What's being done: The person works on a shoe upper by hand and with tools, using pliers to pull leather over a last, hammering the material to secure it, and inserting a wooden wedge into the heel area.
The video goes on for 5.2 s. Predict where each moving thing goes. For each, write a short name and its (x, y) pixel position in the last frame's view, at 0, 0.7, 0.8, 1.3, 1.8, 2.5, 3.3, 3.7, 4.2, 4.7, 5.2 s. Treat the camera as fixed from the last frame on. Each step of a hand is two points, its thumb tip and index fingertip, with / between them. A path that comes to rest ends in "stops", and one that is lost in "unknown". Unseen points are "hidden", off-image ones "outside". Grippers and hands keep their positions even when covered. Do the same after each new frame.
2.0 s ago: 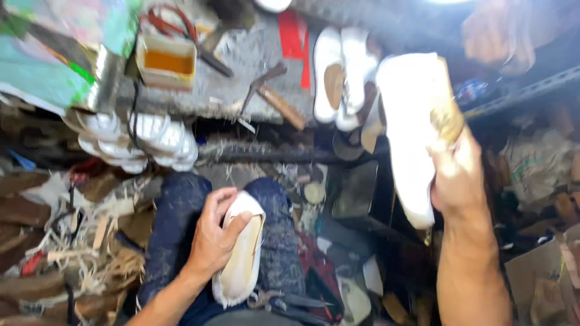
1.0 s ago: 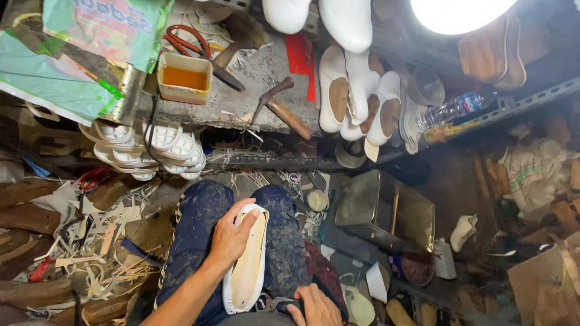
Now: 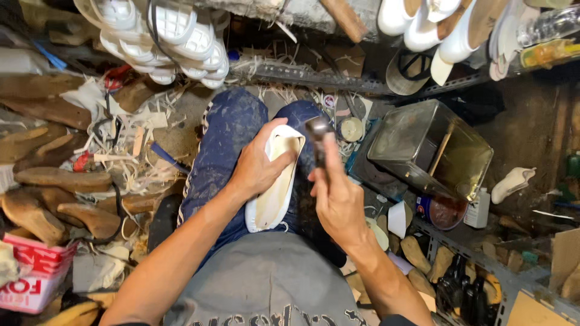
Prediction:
white shoe upper on wooden last: (275, 179) (264, 140) (263, 142) (270, 161) (263, 143) (262, 162) (275, 168) (274, 183) (289, 178) (275, 156) (253, 132)
metal lasting pliers: (321, 149) (338, 203) (336, 201) (343, 198) (309, 216) (308, 237) (308, 237) (309, 237) (310, 236) (311, 235) (310, 189)
left hand: (296, 151)/(286, 114) (270, 154)/(274, 117) (267, 150)/(268, 126) (268, 184)/(262, 163) (264, 164)/(256, 130) (282, 175)/(265, 141) (256, 188)/(257, 136) (276, 190)/(254, 127) (272, 183)/(266, 130) (258, 182)/(255, 154) (243, 149)/(244, 119)
right hand: (319, 172)/(326, 135) (335, 196)/(326, 185) (332, 199)/(325, 184) (338, 197)/(329, 193) (307, 231)/(309, 220) (288, 169)/(305, 130) (302, 198)/(348, 123) (274, 211)/(343, 155) (298, 196)/(340, 152) (325, 233)/(320, 226) (307, 207)/(301, 204)

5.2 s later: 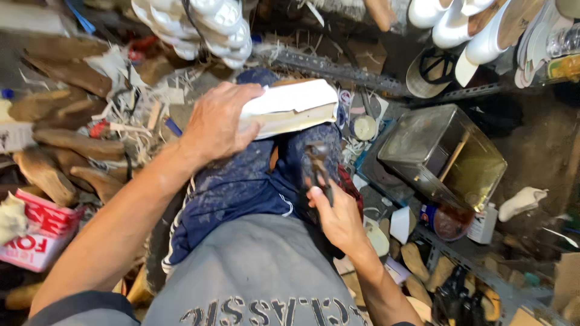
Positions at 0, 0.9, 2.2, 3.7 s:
white shoe upper on wooden last: (272, 110) (286, 105) (291, 104) (300, 113)
metal lasting pliers: (321, 177) (311, 154) (314, 147) (333, 133)
left hand: (260, 127)/(264, 97) (282, 125)/(283, 104) (281, 122)/(291, 89) (304, 107)/(276, 112)
right hand: (317, 191)/(311, 189) (311, 170)/(312, 153) (313, 163)/(318, 150) (327, 158)/(342, 137)

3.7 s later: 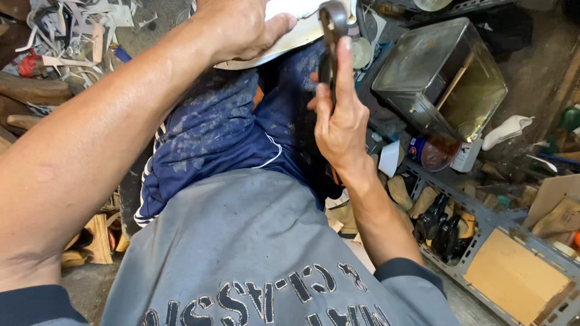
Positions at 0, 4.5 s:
metal lasting pliers: (332, 50) (343, 26)
left hand: (291, 19)/(254, 27) (314, 13)/outside
right hand: (324, 86)/(347, 52) (346, 60)/(367, 20)

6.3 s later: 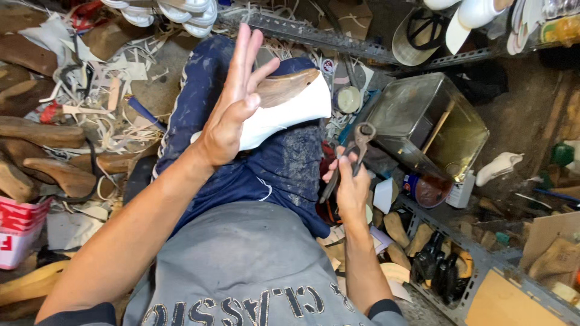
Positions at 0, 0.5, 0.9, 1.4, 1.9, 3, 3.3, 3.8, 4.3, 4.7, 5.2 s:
white shoe upper on wooden last: (270, 110) (264, 97) (246, 102) (229, 107) (246, 106) (233, 124) (228, 122) (231, 123) (228, 127) (230, 123) (226, 119)
metal lasting pliers: (348, 161) (338, 155) (268, 151) (276, 163) (280, 143) (264, 164) (274, 180) (269, 159) (267, 176) (257, 165) (265, 187)
left hand: (254, 98)/(245, 29) (261, 131)/(247, 58) (227, 129)/(231, 89) (219, 127)/(219, 90) (223, 95)/(224, 101) (227, 149)/(224, 116) (222, 145)/(225, 119) (225, 146)/(227, 119) (222, 151)/(224, 124) (220, 151)/(224, 122) (201, 142)/(213, 118)
right hand: (345, 158)/(339, 149) (331, 159)/(323, 156) (271, 165)/(269, 149) (276, 174)/(281, 179) (276, 156)/(273, 160) (273, 173)/(272, 157) (283, 196)/(288, 189) (278, 175)/(279, 161) (276, 190)/(274, 176) (270, 181)/(271, 161) (267, 197)/(268, 180)

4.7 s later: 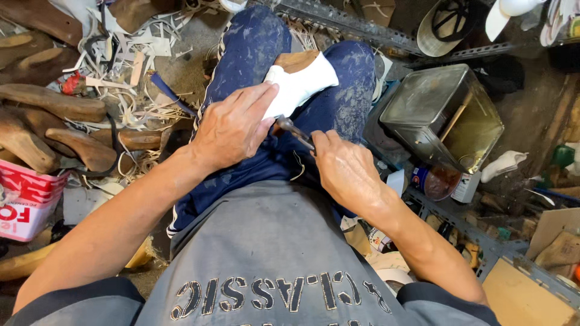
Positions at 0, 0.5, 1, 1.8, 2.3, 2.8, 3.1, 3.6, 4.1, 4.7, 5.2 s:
white shoe upper on wooden last: (285, 91) (284, 85) (295, 87) (300, 88) (304, 88) (303, 88) (306, 88) (312, 90) (312, 91) (318, 91) (322, 87)
metal lasting pliers: (302, 138) (309, 159) (310, 132) (317, 124) (314, 130) (308, 140) (314, 140) (325, 134) (327, 127) (327, 134) (336, 131)
left hand: (273, 118)/(279, 90) (258, 107)/(269, 84) (272, 109)/(279, 80) (275, 103)/(282, 75) (277, 103)/(280, 75) (288, 107)/(281, 75) (287, 107)/(289, 73) (292, 114)/(296, 84) (292, 106)/(296, 75) (303, 107)/(307, 74) (301, 109)/(306, 72)
right hand: (314, 153)/(315, 135) (314, 168)/(311, 154) (317, 148)/(312, 126) (324, 137)/(330, 127) (314, 137)/(315, 139) (310, 151)/(315, 153) (320, 150)/(316, 140) (332, 151)/(333, 143) (328, 145)/(328, 138) (334, 142)/(340, 142) (340, 142)/(345, 143)

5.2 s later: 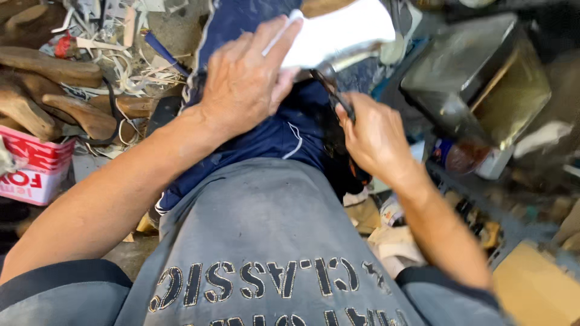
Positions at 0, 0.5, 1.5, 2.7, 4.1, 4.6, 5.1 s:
white shoe upper on wooden last: (317, 38) (317, 37) (319, 30) (322, 32) (332, 16) (332, 25) (335, 30)
metal lasting pliers: (338, 95) (334, 94) (331, 126) (345, 99) (354, 81) (355, 82) (347, 96)
left hand: (293, 68)/(296, 17) (300, 65)/(298, 20) (302, 55)/(304, 6) (313, 58)/(307, 5) (318, 52)/outside (320, 55)/(319, 1) (331, 62)/outside
right hand: (342, 108)/(349, 110) (335, 106)/(345, 109) (332, 134)/(344, 137) (352, 113)/(359, 108) (369, 105)/(366, 84) (355, 94)/(364, 87) (351, 107)/(359, 104)

